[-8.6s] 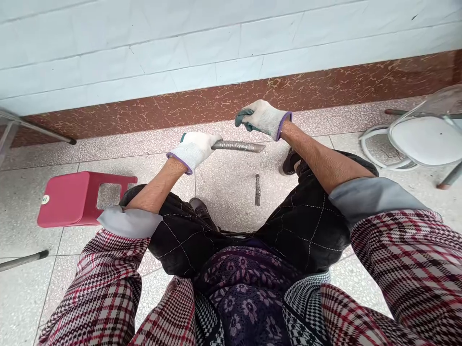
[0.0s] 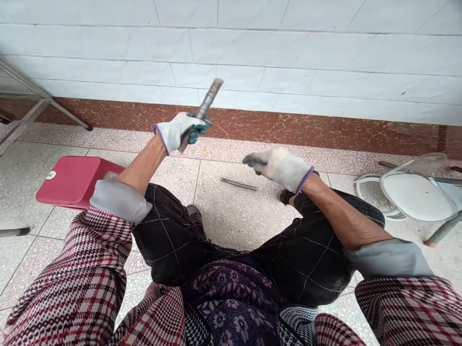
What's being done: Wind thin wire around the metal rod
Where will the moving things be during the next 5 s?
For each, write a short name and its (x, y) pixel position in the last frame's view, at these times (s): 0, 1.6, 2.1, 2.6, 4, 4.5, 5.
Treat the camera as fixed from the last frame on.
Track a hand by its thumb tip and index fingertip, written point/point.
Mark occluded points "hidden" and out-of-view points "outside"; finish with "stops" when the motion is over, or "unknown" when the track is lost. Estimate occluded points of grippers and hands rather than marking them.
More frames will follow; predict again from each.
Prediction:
thick wire-wrapped metal rod: (203, 110) (191, 105) (223, 174) (237, 122) (216, 149) (247, 167) (221, 152)
left hand: (207, 129)/(211, 126) (202, 116)/(194, 122) (206, 172)/(211, 173) (226, 143)/(226, 141) (200, 158)/(203, 154) (227, 168)/(226, 169) (211, 168)/(214, 161)

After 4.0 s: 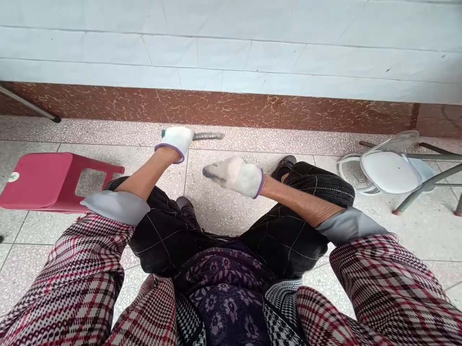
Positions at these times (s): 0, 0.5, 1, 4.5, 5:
thick wire-wrapped metal rod: (202, 136) (235, 154) (208, 140) (229, 119) (198, 141)
thin metal rod with wire: (224, 175) (224, 175) hidden (232, 187) (232, 192)
left hand: (185, 147)/(189, 144) (214, 156)/(214, 158) (198, 158)/(201, 150) (210, 141)/(211, 136) (179, 143)/(184, 142)

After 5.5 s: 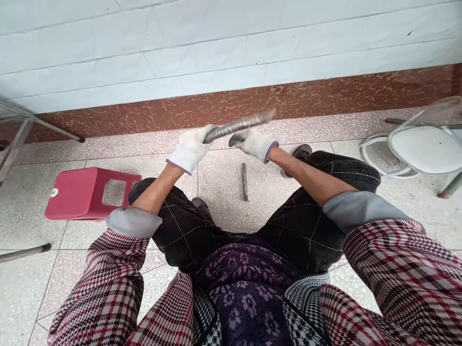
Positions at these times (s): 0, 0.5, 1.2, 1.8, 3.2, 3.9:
thick wire-wrapped metal rod: (237, 126) (216, 146) (228, 124) (242, 135) (220, 146) (228, 118)
left hand: (212, 139)/(215, 132) (201, 147)/(205, 147) (203, 138)/(206, 134) (219, 148)/(221, 146) (206, 147)/(208, 148) (213, 143)/(216, 141)
right hand: (231, 145)/(227, 147) (228, 153)/(222, 153) (217, 170)/(212, 172) unknown

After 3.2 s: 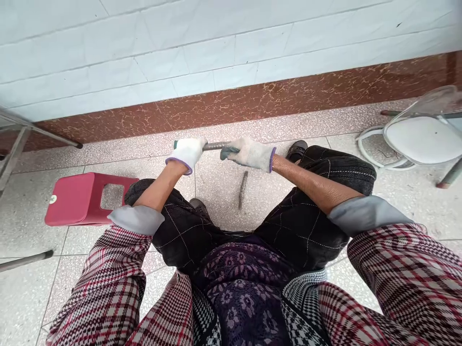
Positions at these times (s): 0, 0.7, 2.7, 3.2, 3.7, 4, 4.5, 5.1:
thick wire-wrapped metal rod: (215, 146) (221, 118) (218, 113) (232, 163) (218, 111) (178, 87) (163, 87) (148, 86)
left hand: (201, 148)/(203, 149) (207, 144)/(210, 141) (202, 138)/(208, 134) (210, 160)/(213, 163) (202, 127)/(212, 140) (176, 103)/(195, 116) (165, 100)/(180, 116) (182, 109)/(184, 114)
right hand: (221, 159)/(222, 162) (217, 152)/(215, 156) (209, 160)/(212, 164) (241, 142)/(237, 145) (223, 152)/(222, 154) (224, 139)/(223, 145) (230, 137)/(230, 140) (230, 136)/(229, 141)

